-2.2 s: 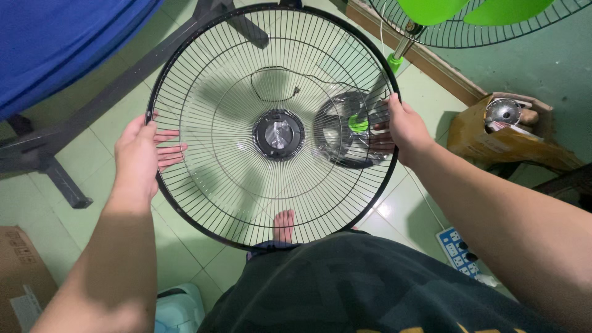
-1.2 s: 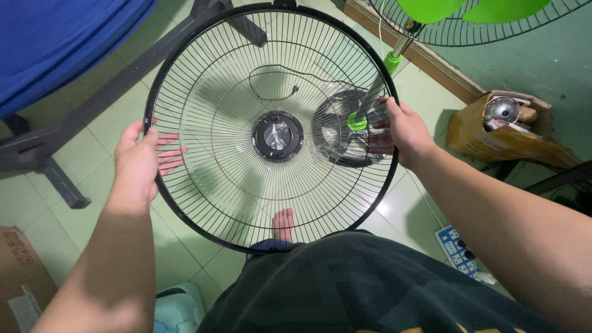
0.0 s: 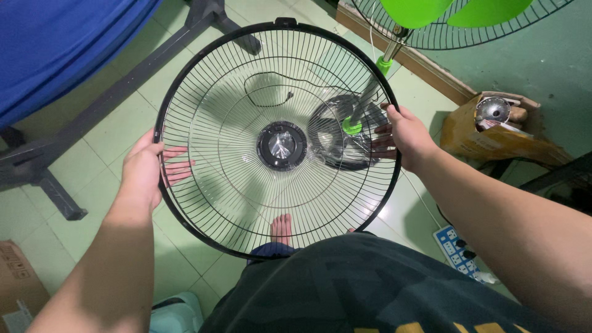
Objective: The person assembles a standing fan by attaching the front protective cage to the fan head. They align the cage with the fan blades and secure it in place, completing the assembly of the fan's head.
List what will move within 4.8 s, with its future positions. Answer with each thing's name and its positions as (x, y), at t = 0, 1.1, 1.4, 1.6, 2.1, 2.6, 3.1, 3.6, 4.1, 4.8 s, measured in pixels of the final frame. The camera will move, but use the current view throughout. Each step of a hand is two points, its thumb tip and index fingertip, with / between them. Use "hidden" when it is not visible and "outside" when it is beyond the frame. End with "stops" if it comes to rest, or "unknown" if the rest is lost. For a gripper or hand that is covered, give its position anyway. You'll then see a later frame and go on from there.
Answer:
round black wire fan cage: (281, 144) (283, 144) (282, 144) (282, 145) (283, 145) (283, 147) (283, 147) (281, 143) (279, 142) (265, 123)
left hand: (158, 146)/(165, 126) (161, 140)/(171, 127) (162, 141)/(169, 129) (165, 142)/(170, 130) (164, 142)/(173, 132) (162, 145)/(174, 134) (165, 141)/(177, 137) (164, 146)/(172, 139) (161, 154)/(172, 147) (150, 149)/(161, 146)
right hand: (390, 106)/(379, 108) (393, 108)/(380, 112) (392, 109)/(380, 113) (392, 109)/(381, 115) (395, 111)/(381, 116) (394, 110)/(381, 115) (395, 110)/(380, 115) (393, 109)/(388, 114) (393, 101)/(380, 108) (375, 97)/(365, 104)

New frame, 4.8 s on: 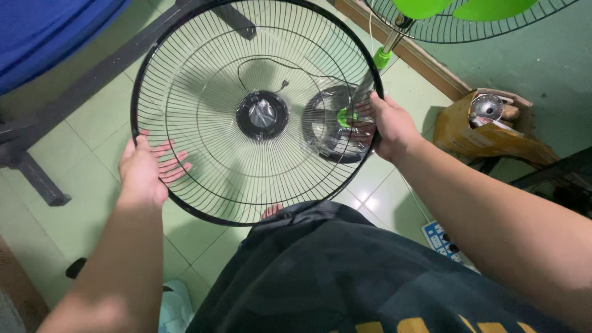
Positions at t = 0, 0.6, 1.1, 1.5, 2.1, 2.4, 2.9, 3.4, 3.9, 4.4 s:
round black wire fan cage: (261, 114) (229, 63) (246, 77) (253, 96) (270, 125) (269, 121) (252, 100) (249, 95) (249, 88) (246, 81)
left hand: (138, 135)/(150, 132) (80, 87)/(94, 83) (109, 106)/(123, 100) (136, 137)/(146, 134) (163, 164)/(171, 160) (162, 162)/(169, 157) (147, 153)/(155, 149) (152, 159)/(159, 154) (150, 148)/(155, 144) (152, 147)/(155, 145)
right hand: (374, 92)/(363, 99) (362, 40)/(349, 45) (373, 51)/(355, 61) (369, 66)/(357, 80) (384, 97)/(360, 107) (386, 94)/(364, 112) (361, 84)/(345, 94) (362, 81)/(340, 94) (362, 88)/(340, 102) (362, 81)/(339, 98)

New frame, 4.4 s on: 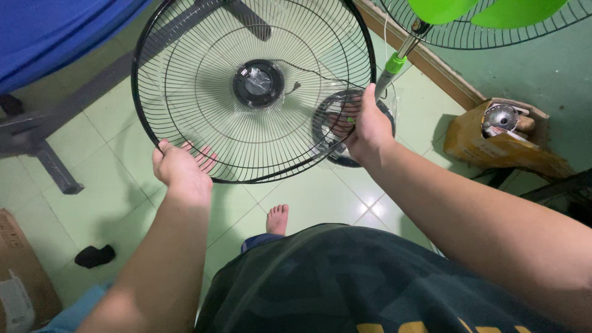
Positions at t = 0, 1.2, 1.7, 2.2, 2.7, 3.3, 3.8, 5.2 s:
round black wire fan cage: (257, 82) (251, 67) (236, 60) (229, 52) (234, 51) (252, 104) (239, 100) (262, 125)
left hand: (163, 144)/(166, 143) (155, 128)/(156, 126) (141, 124)/(141, 125) (139, 124)/(141, 121) (146, 123)/(139, 128) (194, 169)/(188, 168) (198, 171)/(208, 169) (154, 144)/(157, 131)
right hand: (373, 85)/(350, 102) (365, 76)/(343, 95) (311, 97)/(314, 98) (315, 110)/(315, 95) (319, 98)/(316, 95) (325, 135)/(326, 130) (310, 123)/(310, 117) (377, 95)/(366, 102)

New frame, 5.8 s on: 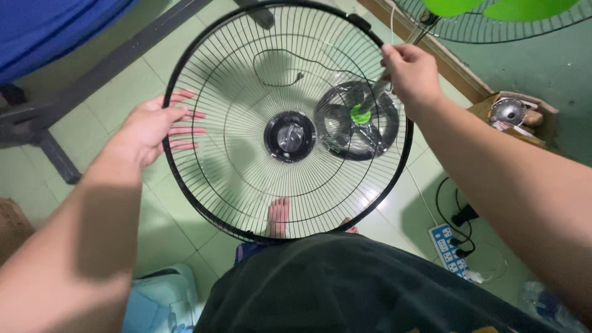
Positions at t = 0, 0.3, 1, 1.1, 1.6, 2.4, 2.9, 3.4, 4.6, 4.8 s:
round black wire fan cage: (290, 132) (293, 133) (304, 143) (306, 143) (308, 149) (303, 149) (309, 155) stops
left hand: (183, 108)/(193, 97) (189, 103)/(201, 92) (206, 87)/(214, 82) (209, 85)/(215, 76) (214, 85)/(218, 85) (218, 67)/(219, 69) (220, 89)/(226, 80) (221, 92)/(228, 89) (221, 91)/(229, 86) (225, 87)/(230, 93)
right hand: (386, 48)/(383, 55) (389, 48)/(391, 62) (400, 60)/(398, 77) (401, 62)/(401, 80) (400, 74)/(405, 87) (403, 86)/(404, 105) (405, 97)/(403, 107) (406, 104)/(402, 113) (407, 102)/(406, 110) (407, 103)/(406, 110)

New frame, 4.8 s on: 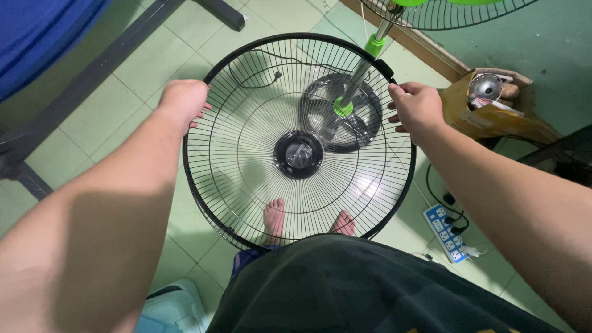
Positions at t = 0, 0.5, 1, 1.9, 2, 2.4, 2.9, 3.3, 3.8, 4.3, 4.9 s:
left hand: (205, 87)/(211, 92) (206, 95)/(203, 90) (205, 99)/(212, 92) (206, 105)/(208, 96) (205, 103)/(208, 93) (203, 111)/(212, 95) (199, 107)/(199, 103) (197, 102)/(200, 107) (201, 114)/(202, 113) (197, 137)/(198, 126) (200, 163)/(200, 156)
right hand: (390, 86)/(390, 93) (390, 90)/(390, 101) (398, 97)/(394, 102) (407, 101)/(400, 109) (407, 100)/(399, 109) (408, 99)/(400, 109) (409, 90)/(399, 100) (401, 88)/(393, 100) (401, 95)/(395, 109) (405, 108)/(394, 120) (408, 112)/(396, 116)

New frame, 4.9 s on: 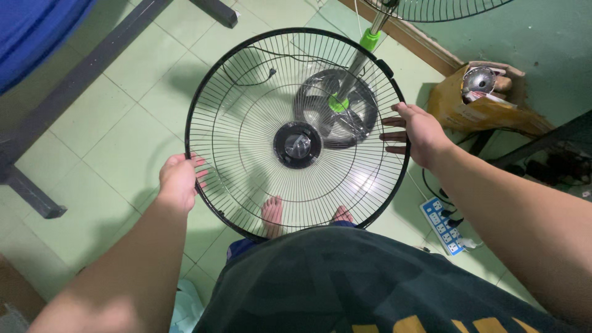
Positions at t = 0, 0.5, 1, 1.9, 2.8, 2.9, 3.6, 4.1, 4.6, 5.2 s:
round black wire fan cage: (297, 142) (288, 130) (280, 128) (281, 120) (276, 105) (276, 110) (281, 119) (285, 117) (283, 102) (279, 90)
left hand: (194, 161)/(194, 154) (178, 137)/(176, 129) (168, 134)/(168, 124) (168, 117)/(162, 110) (159, 114)/(155, 101) (159, 123)/(158, 109) (171, 140)/(169, 139) (174, 137)/(176, 134) (171, 127)/(174, 121) (159, 116)/(162, 111)
right hand: (401, 106)/(389, 110) (383, 109)/(372, 116) (391, 109)/(376, 117) (391, 116)/(379, 121) (389, 99)/(378, 103) (389, 101)/(379, 106) (391, 109)/(380, 114) (397, 106)/(387, 109) (397, 100)/(386, 104) (397, 92)/(383, 95)

